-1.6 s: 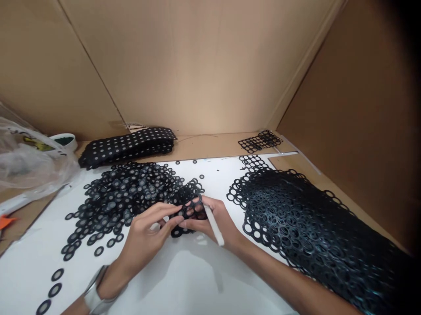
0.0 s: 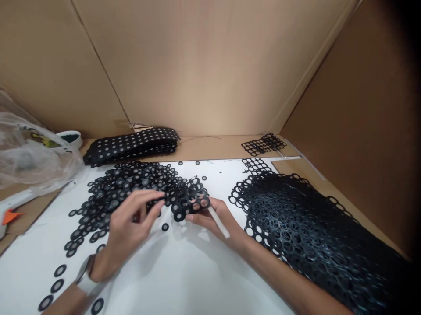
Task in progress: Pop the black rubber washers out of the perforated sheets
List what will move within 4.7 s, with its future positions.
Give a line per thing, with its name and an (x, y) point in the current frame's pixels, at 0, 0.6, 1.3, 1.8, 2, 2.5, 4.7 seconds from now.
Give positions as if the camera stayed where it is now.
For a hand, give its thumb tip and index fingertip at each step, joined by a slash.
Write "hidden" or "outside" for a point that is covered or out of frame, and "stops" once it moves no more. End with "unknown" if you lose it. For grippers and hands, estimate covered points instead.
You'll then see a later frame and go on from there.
white pen-like tool: (218, 220) (215, 231) (208, 244) (212, 232) (212, 230) (215, 230) hidden
black perforated rubber sheet: (191, 199) (193, 198) (190, 202) (190, 198) (190, 198) (194, 199) (237, 257)
left hand: (160, 202)/(162, 192) (179, 219)/(188, 209) (180, 213)/(185, 217) (176, 209)/(182, 208) (176, 212)/(183, 208) (175, 219)/(184, 209) (190, 220)/(192, 208)
right hand: (186, 220)/(193, 211) (183, 221)/(188, 226) (185, 227)/(182, 231) (180, 218)/(180, 217) (177, 222)/(181, 220) (182, 215)/(185, 220) unknown

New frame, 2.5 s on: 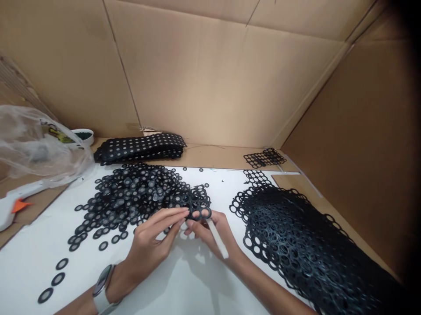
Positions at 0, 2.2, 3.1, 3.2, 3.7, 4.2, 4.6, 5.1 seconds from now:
black perforated rubber sheet: (198, 204) (235, 266) (214, 253) (216, 257) (220, 258) (216, 255) (215, 258) (212, 255)
left hand: (178, 222)/(189, 213) (191, 225)/(194, 213) (187, 217)/(192, 217) (179, 206)/(184, 209) (179, 227)/(184, 219) (167, 198)/(168, 202) (182, 224)/(189, 204) (180, 220)/(177, 199)

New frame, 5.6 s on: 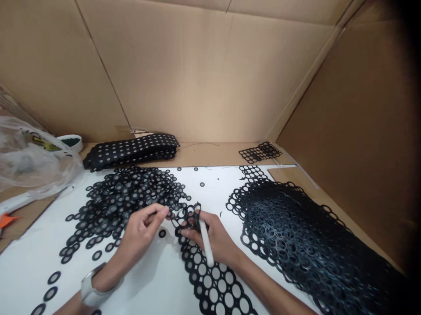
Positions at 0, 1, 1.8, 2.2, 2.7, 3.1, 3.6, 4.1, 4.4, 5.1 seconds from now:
white pen-like tool: (205, 238) (207, 234) (215, 234) (209, 240) (209, 230) (215, 228) (209, 230) (209, 230) (207, 239) (216, 237)
black perforated rubber sheet: (209, 267) (202, 266) (200, 264) (199, 268) (201, 266) (197, 258) (194, 261) (190, 259) (191, 257) (202, 248)
left hand: (167, 208)/(168, 216) (163, 202)/(166, 201) (176, 231)/(186, 225) (170, 213)/(171, 227) (166, 220)/(171, 214) (179, 227)/(187, 216) (150, 198)/(155, 195) (178, 229)/(186, 221) (175, 227)/(185, 221) (176, 218)/(175, 214)
right hand: (179, 232)/(184, 228) (185, 236)/(192, 224) (182, 253)/(190, 227) (180, 246)/(189, 230) (186, 238)/(193, 225) (185, 242)/(188, 216) (185, 231)/(187, 217) (183, 241)/(186, 213) (180, 239)/(184, 225) (183, 237)/(185, 228)

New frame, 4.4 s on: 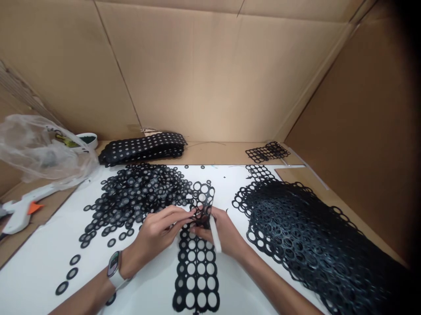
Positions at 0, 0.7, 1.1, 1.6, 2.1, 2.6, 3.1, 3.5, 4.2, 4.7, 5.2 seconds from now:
white pen-like tool: (214, 232) (222, 230) (222, 241) (221, 234) (221, 234) (221, 231) (224, 230) (227, 227) (215, 250) (224, 228) (228, 222)
black perforated rubber sheet: (199, 248) (209, 241) (209, 237) (211, 238) (211, 231) (213, 233) (207, 227) (207, 224) (202, 224) (207, 223) (208, 212)
left hand: (184, 220)/(193, 214) (184, 211)/(183, 208) (185, 211)/(187, 216) (172, 206)/(177, 199) (190, 215)/(194, 216) (174, 205)/(178, 196) (184, 211)/(184, 218) (184, 217)/(188, 209) (183, 217)/(184, 227) (158, 190)/(162, 192) (187, 221)/(196, 208)
right hand: (189, 230)/(192, 218) (192, 228)/(193, 221) (192, 221)/(194, 225) (193, 232)/(198, 226) (190, 225)/(192, 223) (198, 239)/(202, 228) (192, 235)/(194, 226) (194, 226)/(197, 220) (188, 234)/(195, 231) (196, 217)/(206, 215) (201, 212)/(204, 206)

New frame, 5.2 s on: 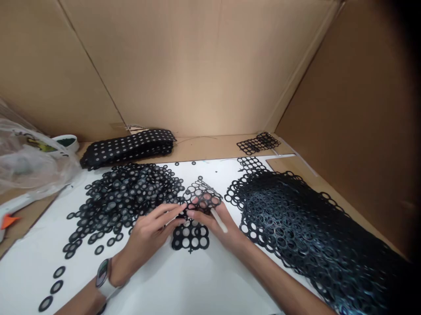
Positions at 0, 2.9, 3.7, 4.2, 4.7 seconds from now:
white pen-like tool: (218, 219) (218, 218) (210, 235) (213, 233) (214, 234)
left hand: (177, 220)/(186, 206) (175, 220)/(184, 213) (176, 215)/(178, 208) (152, 194)/(156, 198) (175, 220)/(179, 206)
right hand: (189, 211)/(193, 204) (185, 220)/(194, 215) (178, 218)/(182, 225) (182, 217)/(186, 221) (181, 224)/(184, 220)

